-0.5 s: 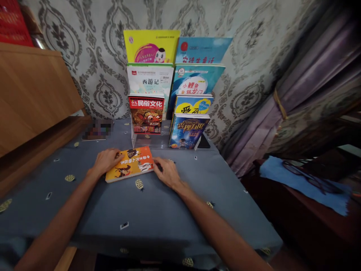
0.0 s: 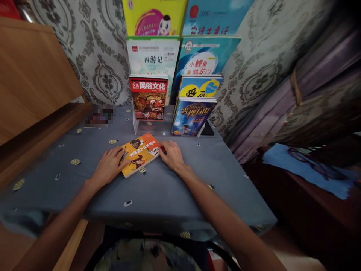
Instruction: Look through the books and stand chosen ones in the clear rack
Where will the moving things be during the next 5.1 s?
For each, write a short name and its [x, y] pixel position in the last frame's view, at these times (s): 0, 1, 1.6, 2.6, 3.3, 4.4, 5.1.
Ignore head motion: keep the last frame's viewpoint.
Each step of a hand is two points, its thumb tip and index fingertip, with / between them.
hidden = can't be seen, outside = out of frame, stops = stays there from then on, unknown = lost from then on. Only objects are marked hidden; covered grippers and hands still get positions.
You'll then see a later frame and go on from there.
left hand: [129, 159]/[127, 151] [130, 170]/[130, 162] [127, 165]/[129, 162] [141, 144]/[135, 142] [140, 140]/[136, 146] [139, 139]/[139, 142] [138, 135]/[143, 138]
right hand: [160, 148]/[157, 145] [148, 157]/[143, 155] [147, 158]/[142, 156] [141, 164]/[139, 160] [148, 155]/[151, 144] [152, 147]/[151, 147] [155, 146]/[153, 143]

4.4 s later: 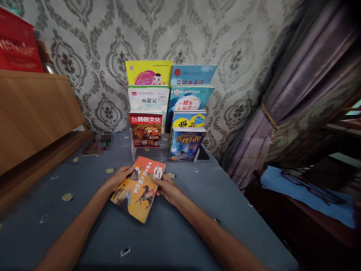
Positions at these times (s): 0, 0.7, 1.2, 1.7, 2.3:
orange paperback book: [139, 187] [141, 184] [140, 173] [139, 168] [141, 168]
left hand: [137, 168]/[136, 171] [136, 163]/[140, 167] [127, 156]/[132, 158] [124, 158]/[131, 159] [134, 166]/[135, 163]
right hand: [150, 177]/[149, 176] [153, 176]/[151, 172] [151, 177]/[151, 171] [153, 176]/[151, 168] [152, 178]/[153, 173]

